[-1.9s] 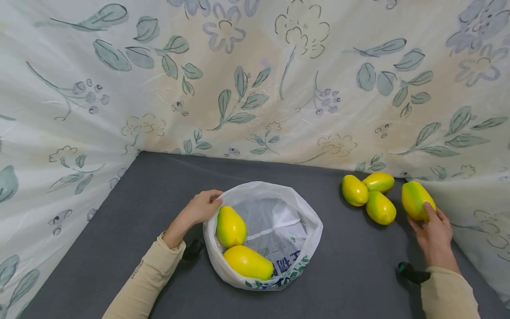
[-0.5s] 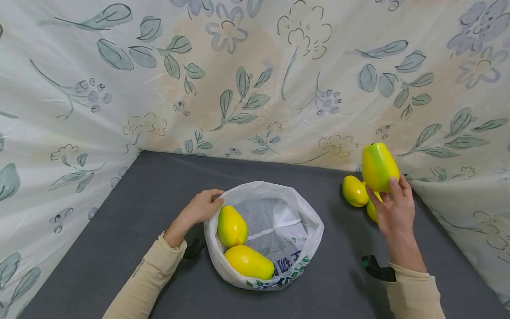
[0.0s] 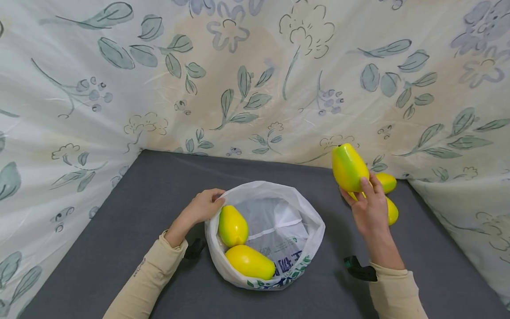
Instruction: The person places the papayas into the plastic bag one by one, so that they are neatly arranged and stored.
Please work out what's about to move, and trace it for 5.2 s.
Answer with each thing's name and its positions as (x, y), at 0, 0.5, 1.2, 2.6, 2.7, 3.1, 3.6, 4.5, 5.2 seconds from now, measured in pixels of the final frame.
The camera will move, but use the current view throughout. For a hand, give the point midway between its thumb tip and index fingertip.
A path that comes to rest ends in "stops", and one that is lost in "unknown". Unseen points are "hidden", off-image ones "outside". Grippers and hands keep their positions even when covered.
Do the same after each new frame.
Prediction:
yellow-green papaya: (350, 167) (325, 176) (304, 185) (270, 200) (268, 201) (259, 204) (253, 206) stops
right hand: (365, 173) (341, 179) (321, 186) (282, 197) (279, 198) (270, 199) (264, 198) (269, 196) (273, 193)

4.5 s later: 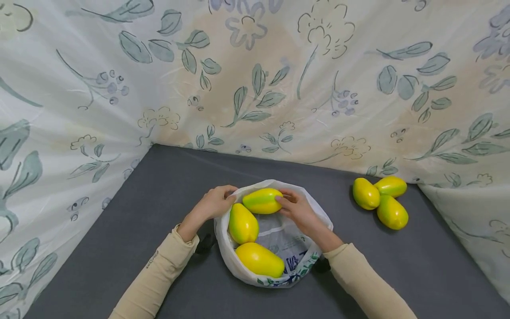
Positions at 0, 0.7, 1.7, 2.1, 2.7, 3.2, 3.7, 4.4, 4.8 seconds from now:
right hand: (279, 195) (283, 192) (291, 190) (307, 184) (329, 186) (337, 186) (358, 182) (387, 181) (403, 182)

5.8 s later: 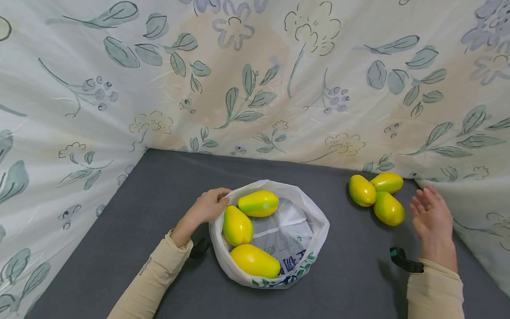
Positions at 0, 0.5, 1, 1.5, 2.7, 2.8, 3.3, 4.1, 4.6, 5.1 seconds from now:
yellow-green papaya: (389, 209) (389, 209) (389, 209) (387, 210) (389, 208) (390, 208) (395, 206) (393, 196) (382, 188) (360, 187)

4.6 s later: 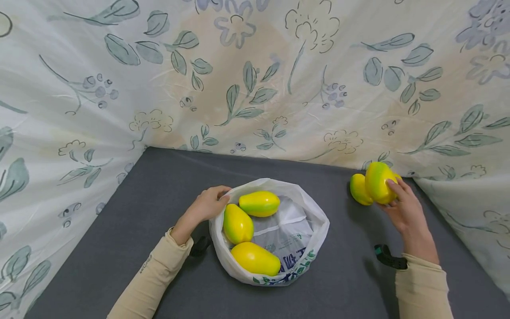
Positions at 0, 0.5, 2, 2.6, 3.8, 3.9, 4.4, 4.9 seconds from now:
yellow-green papaya: (382, 183) (362, 182) (323, 191) (307, 202) (289, 216) (288, 217) (279, 225) (272, 230)
right hand: (394, 177) (375, 176) (333, 184) (316, 194) (295, 210) (294, 210) (285, 219) (277, 223)

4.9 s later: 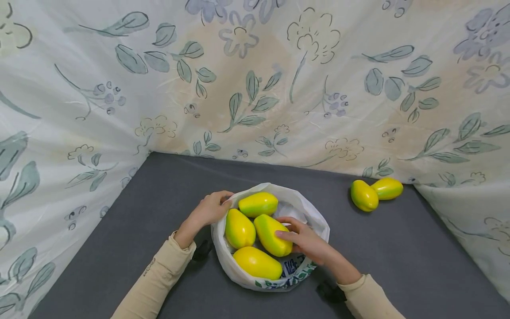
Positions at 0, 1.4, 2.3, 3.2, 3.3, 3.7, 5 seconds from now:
right hand: (278, 227) (282, 226) (311, 201) (352, 187) (354, 187) (365, 182) (397, 186)

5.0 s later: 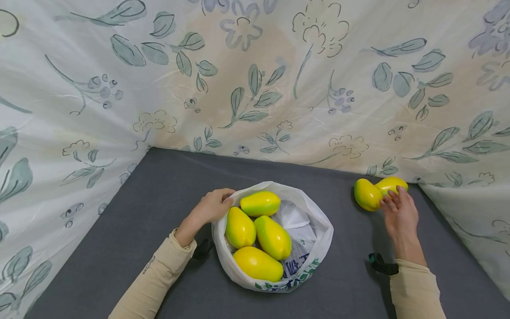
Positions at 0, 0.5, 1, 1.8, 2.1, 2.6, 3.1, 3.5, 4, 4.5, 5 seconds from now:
right hand: (403, 186) (406, 191) (402, 195) (393, 193) (388, 191) (382, 188) (382, 190) stops

